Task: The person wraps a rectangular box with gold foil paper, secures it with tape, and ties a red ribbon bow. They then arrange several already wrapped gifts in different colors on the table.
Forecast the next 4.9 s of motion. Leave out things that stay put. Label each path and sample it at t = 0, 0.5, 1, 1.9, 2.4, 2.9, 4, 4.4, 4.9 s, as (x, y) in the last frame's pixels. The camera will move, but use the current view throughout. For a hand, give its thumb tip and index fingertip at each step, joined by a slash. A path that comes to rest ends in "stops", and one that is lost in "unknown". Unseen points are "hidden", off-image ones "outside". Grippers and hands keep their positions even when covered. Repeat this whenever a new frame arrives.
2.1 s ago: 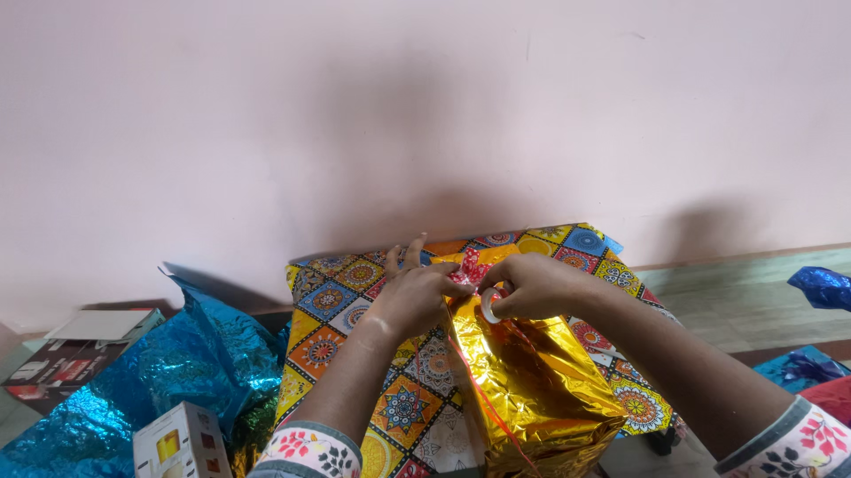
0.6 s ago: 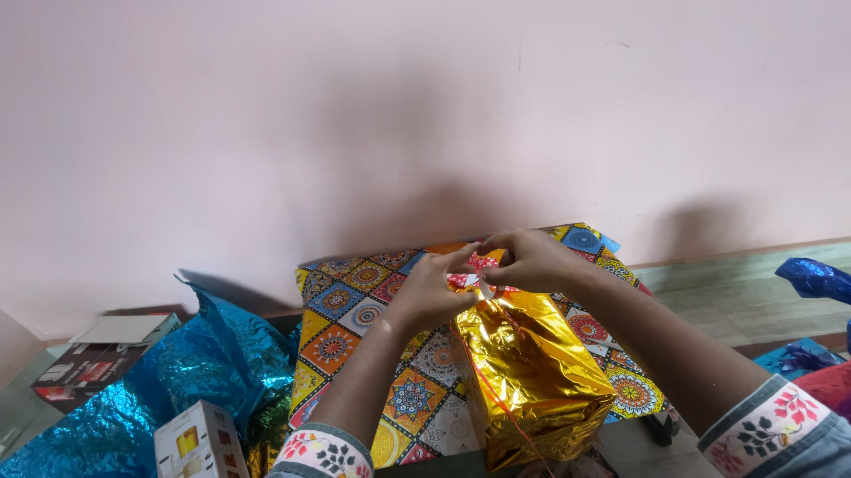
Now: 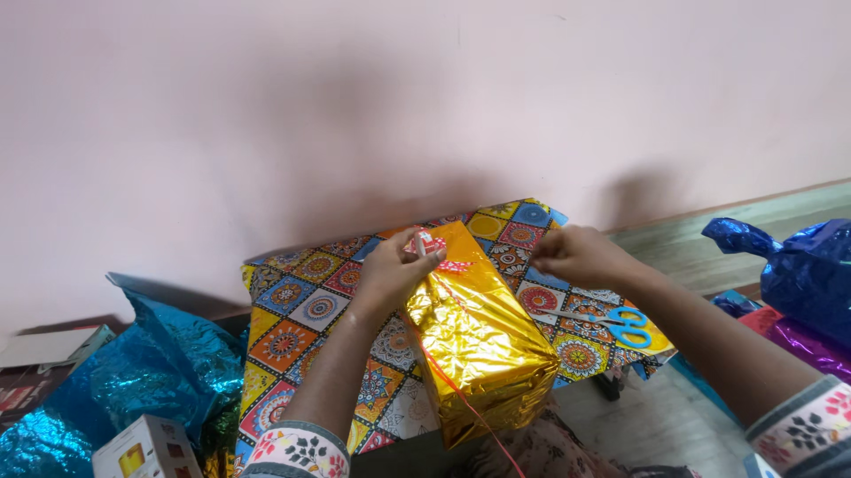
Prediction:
small roll of clear tape: (420, 246) (429, 240) (431, 239) (424, 239) (428, 235) (429, 238) (486, 259) (574, 273) (730, 342)
blue-handled scissors: (617, 324) (615, 331) (548, 270) (508, 267) (510, 264) (504, 264) (575, 305) (573, 304) (570, 301)
left hand: (442, 254)/(413, 226) (443, 243)/(428, 240) (445, 249)/(429, 236) (438, 244)/(426, 242) (442, 244)/(426, 241) (446, 250)/(432, 249) (475, 253)/(481, 253) (542, 254)/(543, 262) (617, 276)/(628, 298)
right hand: (540, 267)/(532, 262) (633, 345)/(616, 321) (568, 287)/(542, 260) (524, 279)/(500, 259) (524, 277)/(496, 256) (517, 274)/(488, 259) (590, 293)/(577, 285) (585, 310)/(576, 289) (684, 315)/(684, 307)

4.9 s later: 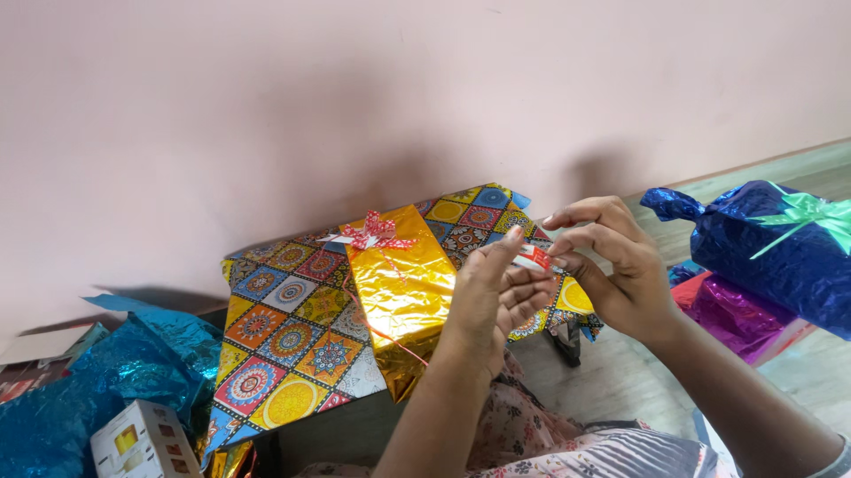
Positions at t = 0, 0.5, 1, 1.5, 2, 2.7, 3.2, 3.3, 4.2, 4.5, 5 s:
small roll of clear tape: (533, 259) (569, 345) (537, 342) (532, 348) stops
left hand: (510, 234)/(528, 254) (560, 342)/(579, 363) (534, 352)/(564, 370) (527, 357)/(555, 388) unknown
right hand: (556, 259)/(553, 252) (572, 322)/(570, 315) (532, 326)/(532, 318) (525, 327)/(530, 288) (475, 271)/(477, 265) (434, 305)/(436, 294) (514, 270)/(511, 263) (516, 271)/(513, 263) (374, 264)/(368, 233) stops

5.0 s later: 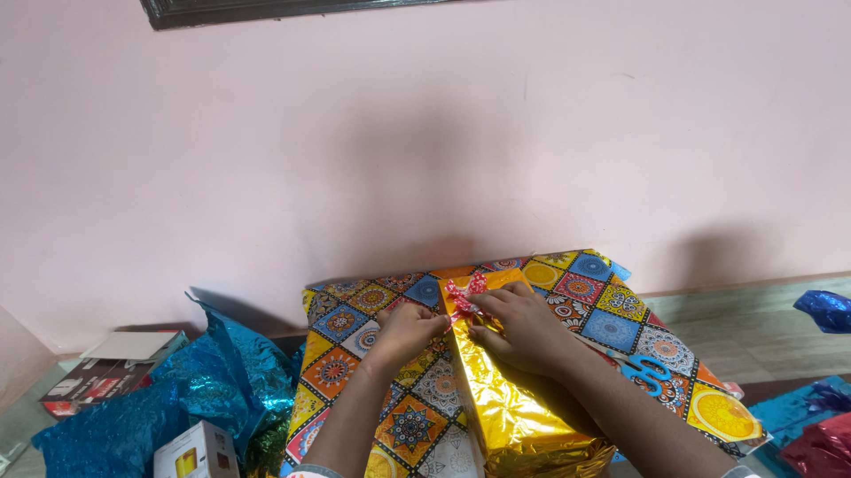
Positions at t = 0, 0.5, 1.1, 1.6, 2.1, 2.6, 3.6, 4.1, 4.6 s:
red polka-dot ribbon bow: (465, 296) (465, 297) (470, 299) (477, 300) (506, 308) (504, 296) (478, 296) stops
left hand: (449, 320)/(442, 334) (463, 318)/(452, 314) (442, 308)/(430, 323) (420, 332)/(418, 336) (517, 316)/(509, 306) (506, 289)/(501, 291) (415, 328)/(424, 344) (406, 321)/(404, 325) (431, 334)/(430, 336)
right hand: (472, 331)/(470, 297) (472, 333)/(469, 293) (486, 325)/(484, 290) (532, 353)/(531, 343) (551, 377)/(538, 366) (575, 359)/(570, 352) (554, 433)/(548, 418) outside/(550, 450) (595, 387)/(600, 361)

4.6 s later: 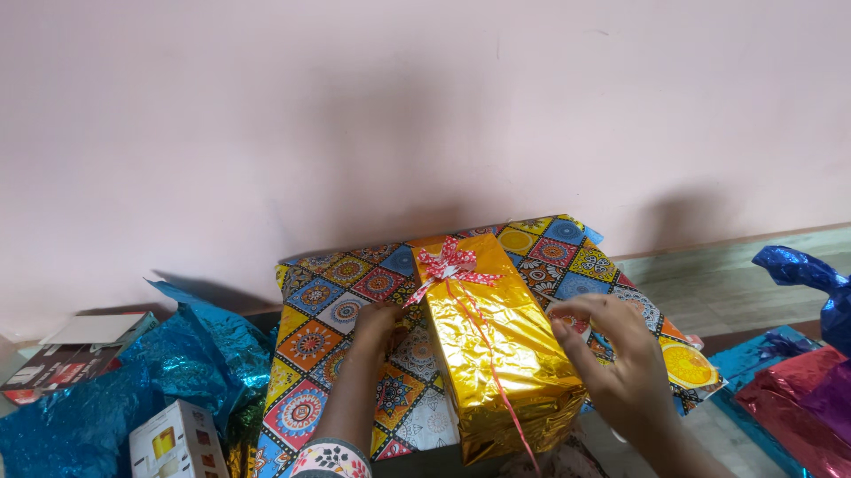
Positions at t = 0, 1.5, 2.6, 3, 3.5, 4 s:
gold foil wrapped box: (495, 340) (461, 362) (459, 369) (467, 374) (498, 366) (501, 367)
left hand: (405, 306)/(404, 309) (386, 290)/(376, 294) (385, 307)/(386, 312) (391, 296)/(389, 300) (405, 298)/(391, 293) (400, 303)/(393, 300)
right hand: (553, 343)/(560, 319) (528, 364)/(517, 355) (468, 372)/(502, 266) (543, 366)/(548, 307) (577, 367)/(557, 333) (581, 366)/(551, 337)

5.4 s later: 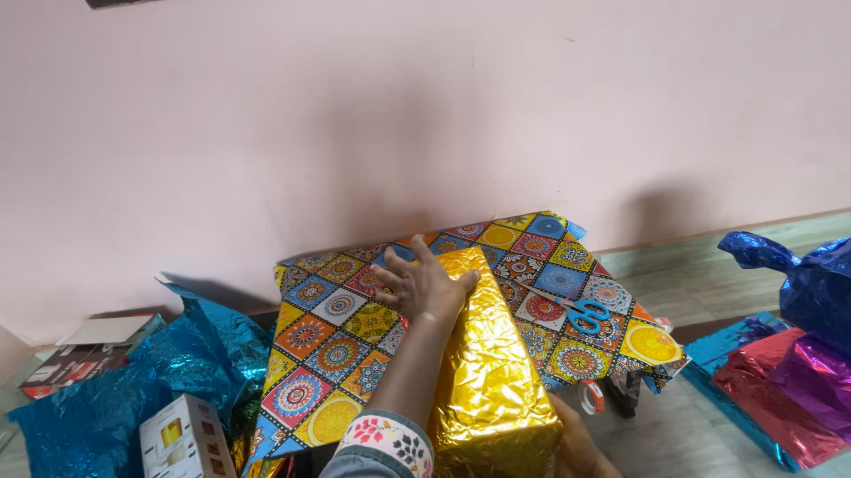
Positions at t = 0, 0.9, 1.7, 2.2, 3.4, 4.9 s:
gold foil wrapped box: (485, 365) (485, 365) (486, 362) (485, 358) (485, 364) (468, 356)
left hand: (476, 275)/(413, 238) (484, 280)/(458, 252) (481, 280)/(457, 255) (480, 280)/(457, 255) (481, 283)/(463, 260) (437, 277)/(443, 259)
right hand: (534, 391)/(501, 389) (553, 328)/(555, 325) (559, 330)/(557, 321) (572, 322)/(569, 317) (485, 294)/(490, 251) (484, 310)/(481, 290)

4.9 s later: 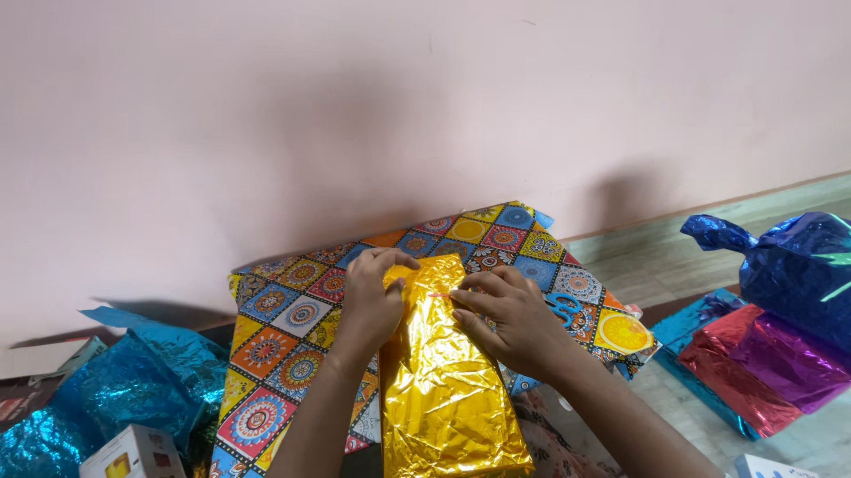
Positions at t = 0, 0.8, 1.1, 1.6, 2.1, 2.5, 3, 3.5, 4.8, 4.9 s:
small roll of clear tape: (570, 391) (570, 391) (575, 390) (588, 384) (563, 300) (483, 275) (473, 294) (467, 299) (467, 308) (466, 310)
left hand: (408, 286)/(415, 266) (436, 318)/(437, 304) (439, 317)/(440, 301) (441, 319)/(444, 303) (440, 315)/(441, 303) (434, 310)/(436, 300) stops
right hand: (460, 321)/(456, 298) (587, 339)/(587, 328) (553, 387)/(577, 370) (576, 370)/(577, 367) (543, 305)/(539, 300) (465, 285)/(465, 280) (463, 288)/(466, 280) (457, 291)/(461, 284) (463, 298)/(458, 297) (462, 300)/(456, 297)

